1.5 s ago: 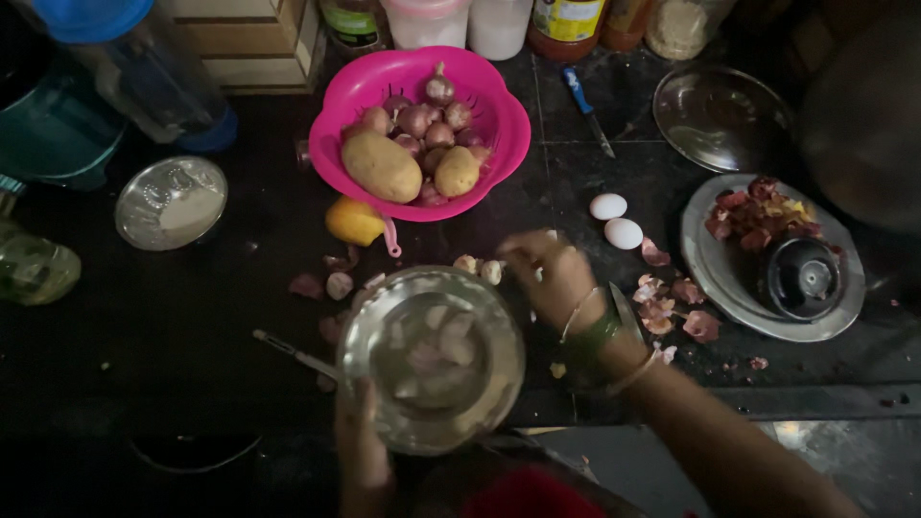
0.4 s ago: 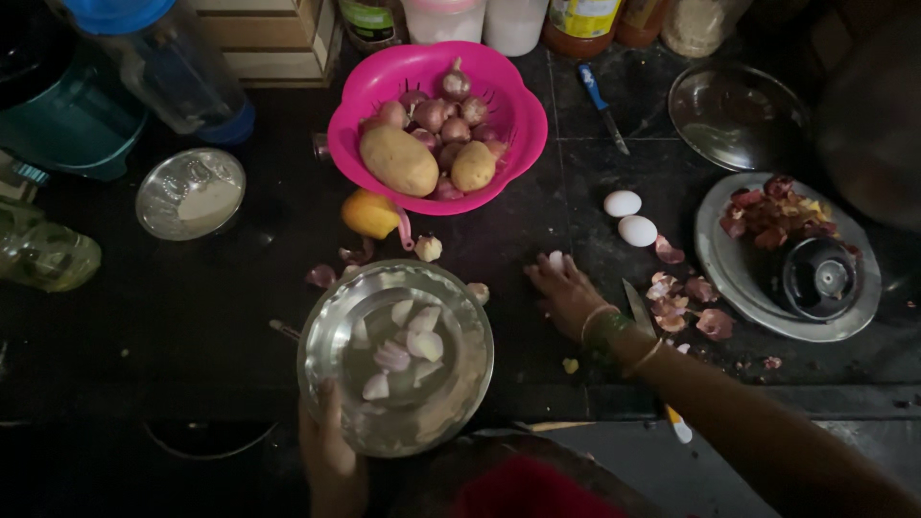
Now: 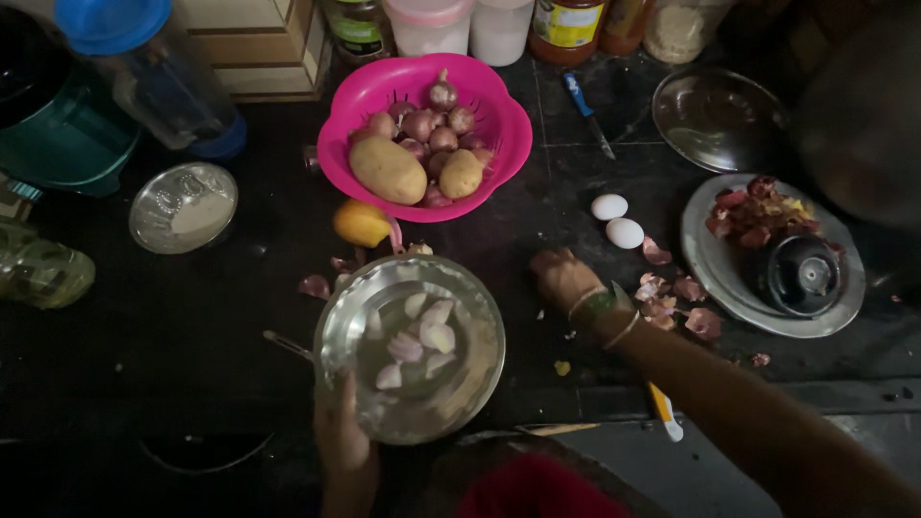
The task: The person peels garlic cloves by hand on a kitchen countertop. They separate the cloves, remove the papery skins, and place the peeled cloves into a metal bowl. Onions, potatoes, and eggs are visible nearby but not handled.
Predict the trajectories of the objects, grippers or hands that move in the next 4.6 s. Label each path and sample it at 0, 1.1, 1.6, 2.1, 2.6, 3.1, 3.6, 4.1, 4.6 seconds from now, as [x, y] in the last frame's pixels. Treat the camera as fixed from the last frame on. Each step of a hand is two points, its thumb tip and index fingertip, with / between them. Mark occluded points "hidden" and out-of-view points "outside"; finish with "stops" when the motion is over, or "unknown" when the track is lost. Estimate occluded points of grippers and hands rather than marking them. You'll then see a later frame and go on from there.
steel plate with chopped onion: [409, 348] [445, 303] [421, 305] [437, 303] [443, 304] [461, 308] [538, 277] [539, 230] [539, 230]
left hand: [345, 369]/[345, 352] [382, 312]/[377, 294] [366, 317]/[357, 303] [379, 314]/[376, 304] [384, 316]/[385, 294] [408, 321]/[406, 300] [506, 297]/[489, 280] [466, 359]/[473, 355] [351, 335]/[358, 317]
right hand: [546, 280]/[536, 268] [527, 261]/[521, 240] [548, 309]/[549, 305] [539, 285]/[543, 274] [545, 267]/[540, 261] [552, 276]/[553, 268] [605, 266]/[622, 245] [589, 295]/[577, 286] [497, 313]/[501, 302]

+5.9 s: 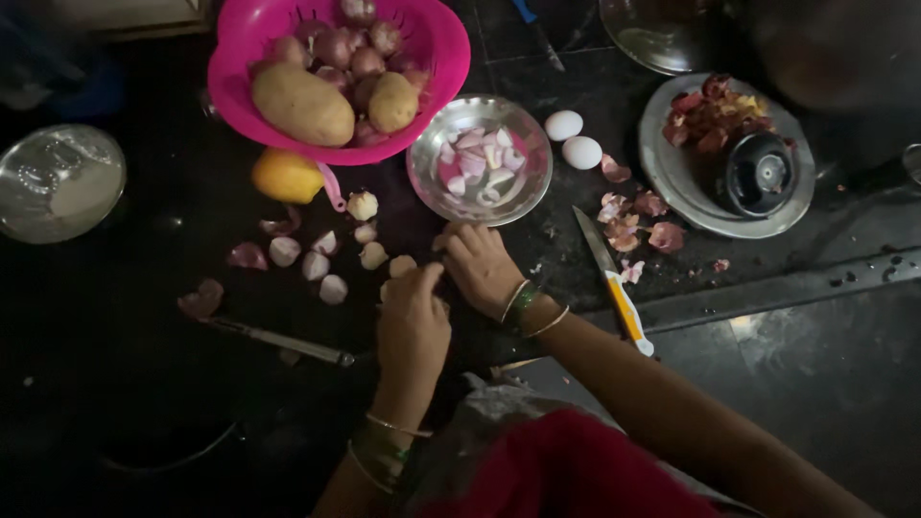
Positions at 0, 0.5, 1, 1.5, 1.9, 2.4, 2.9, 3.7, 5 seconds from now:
white garlic bulb: [411, 245] [411, 245] [411, 245] [490, 290] [486, 295] [492, 283] [488, 277] [476, 281] [479, 279]
left hand: [436, 300]/[437, 270] [512, 275]/[509, 257] [475, 260]/[473, 236] [484, 283]/[497, 292] [481, 291]/[486, 281] [461, 285]/[466, 264] [485, 277]/[495, 277] [479, 276]/[486, 283] [461, 268]/[470, 268]
right hand: [447, 262]/[438, 243] [438, 282]/[434, 266] [475, 219]/[471, 217] [497, 301]/[490, 285] [500, 286]/[485, 283] [498, 292]/[503, 263] [500, 281]/[489, 280] [484, 296]/[484, 276] [509, 269]/[496, 271]

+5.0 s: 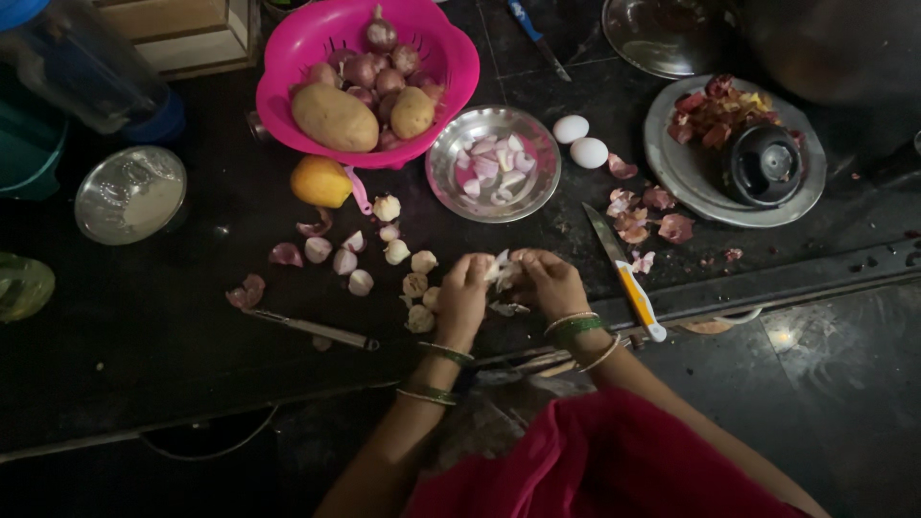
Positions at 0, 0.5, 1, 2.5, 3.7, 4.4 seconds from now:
small red onion half: [317, 249] [317, 249] [317, 249] [317, 249] [269, 275] [254, 291]
left hand: [482, 254]/[491, 257] [492, 257]/[477, 240] [515, 260]/[517, 255] [218, 279]/[228, 277] [267, 264]/[298, 272] [255, 275]/[288, 288]
right hand: [526, 255]/[515, 259] [536, 260]/[530, 253] [522, 270]/[526, 259] [431, 281]/[436, 267] [287, 286]/[287, 260] [329, 252]/[334, 247]

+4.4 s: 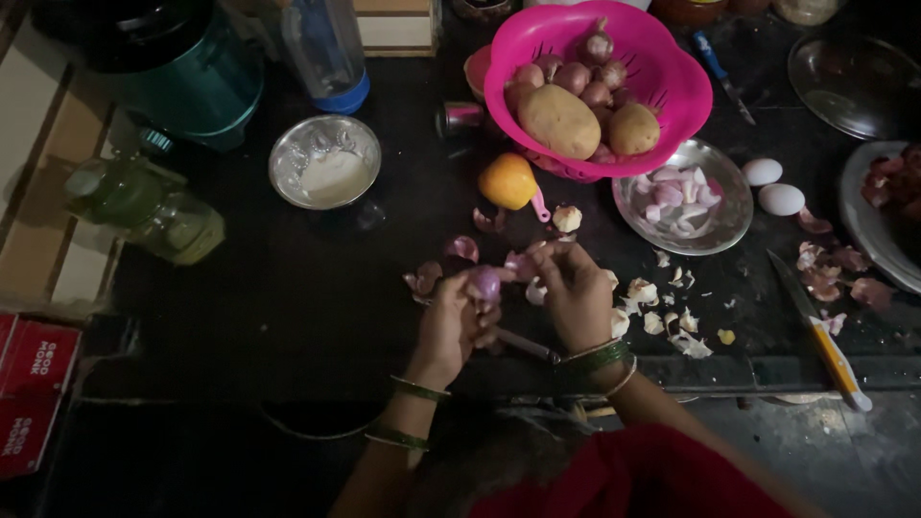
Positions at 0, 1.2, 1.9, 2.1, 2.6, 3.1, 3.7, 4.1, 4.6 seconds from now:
small red onion half: [484, 283] [354, 292] stops
small red onion half: [535, 291] [535, 291] [534, 293] [536, 301] [440, 315] [359, 327] stops
small red onion half: [522, 266] [522, 266] [522, 266] [522, 266] [524, 266] [519, 281] [532, 287] [529, 282] [529, 291]
left hand: [464, 268]/[492, 287] [343, 289]/[311, 256] [531, 302]/[538, 276] [518, 296]/[539, 283] [375, 327]/[377, 305] [504, 302]/[484, 277] [524, 286]/[528, 283] [525, 280]/[525, 268] [528, 293]/[526, 262]
right hand: [539, 257]/[540, 253] [559, 287]/[559, 274] [552, 316]/[561, 290] [546, 322]/[547, 295] [534, 277]/[525, 254] [520, 292]/[523, 268] [558, 300]/[552, 280] [555, 298]/[559, 288] [556, 293]/[551, 265]

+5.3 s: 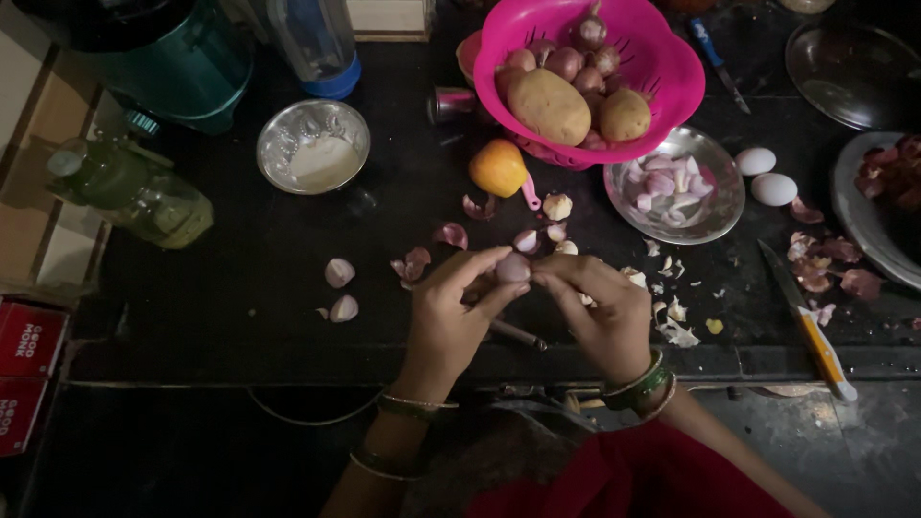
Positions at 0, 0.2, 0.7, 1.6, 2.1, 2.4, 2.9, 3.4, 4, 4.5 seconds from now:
small red onion half: [514, 268] [513, 267] [501, 210] [471, 241] [344, 266] [314, 263] [315, 279] [316, 296] stops
small red onion half: [525, 240] [525, 240] [525, 240] [525, 240] [525, 240] [515, 240] [509, 239] [517, 256] [499, 265] [486, 260]
left hand: [522, 289]/[509, 247] [521, 286]/[512, 248] [507, 228]/[499, 191] [453, 226]/[485, 221] [356, 279]/[346, 253] [328, 277]/[318, 249] [348, 253]/[326, 229] [507, 264]/[512, 240] [506, 272]/[494, 219] [478, 262]/[485, 256]
right hand: [543, 278]/[541, 266] [541, 280]/[545, 265] [529, 227]/[535, 212] [541, 239]/[540, 232] [539, 259]/[541, 249] [515, 248]/[516, 233] [515, 259]/[508, 230] [531, 259]/[520, 244] [540, 246]/[528, 240] [513, 278]/[513, 257]

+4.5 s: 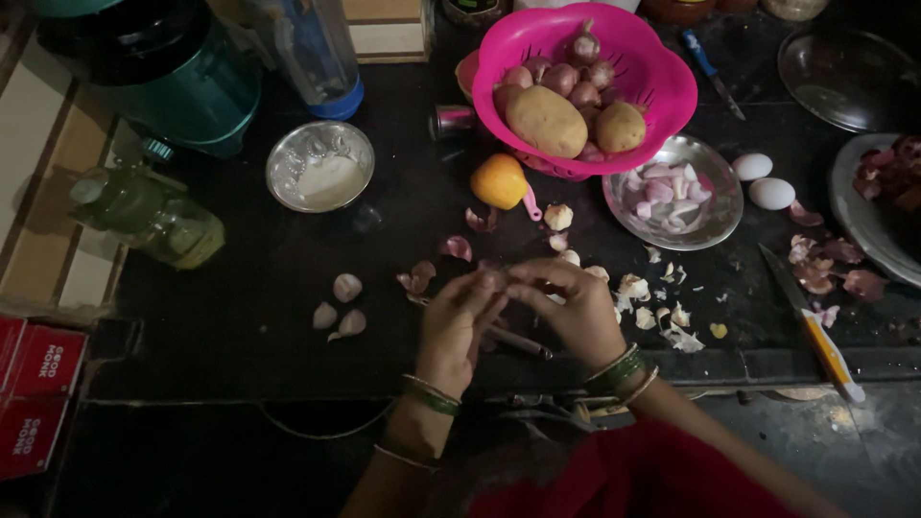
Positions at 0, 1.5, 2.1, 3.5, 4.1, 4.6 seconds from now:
small red onion half: [492, 278] [514, 282] [313, 294] [369, 295] stops
left hand: [486, 279]/[492, 272] [506, 278]/[508, 264] [330, 307]/[312, 279] [644, 279]/[643, 279] [669, 283]/[659, 280] [623, 267]/[613, 258]
right hand: [520, 293]/[519, 272] [530, 280]/[525, 272] [542, 288]/[538, 277] [671, 298]/[669, 284] [668, 301]/[655, 285] [680, 288]/[660, 281]

